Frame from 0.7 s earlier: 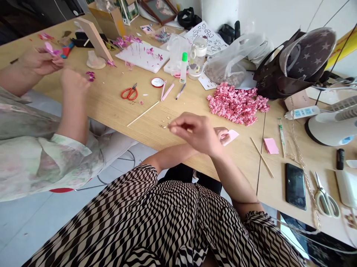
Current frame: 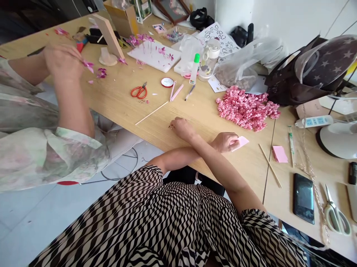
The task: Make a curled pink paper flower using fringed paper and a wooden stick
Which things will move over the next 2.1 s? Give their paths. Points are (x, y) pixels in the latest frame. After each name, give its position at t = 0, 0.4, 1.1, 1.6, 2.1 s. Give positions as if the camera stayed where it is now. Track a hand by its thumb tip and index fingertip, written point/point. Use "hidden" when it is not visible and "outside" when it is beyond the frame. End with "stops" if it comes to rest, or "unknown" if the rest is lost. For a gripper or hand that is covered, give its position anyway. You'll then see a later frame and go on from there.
right hand: (175, 126)/(172, 126) (184, 115)/(181, 115) (180, 114)/(177, 115) (243, 231)/(247, 201) (187, 127)/(181, 129)

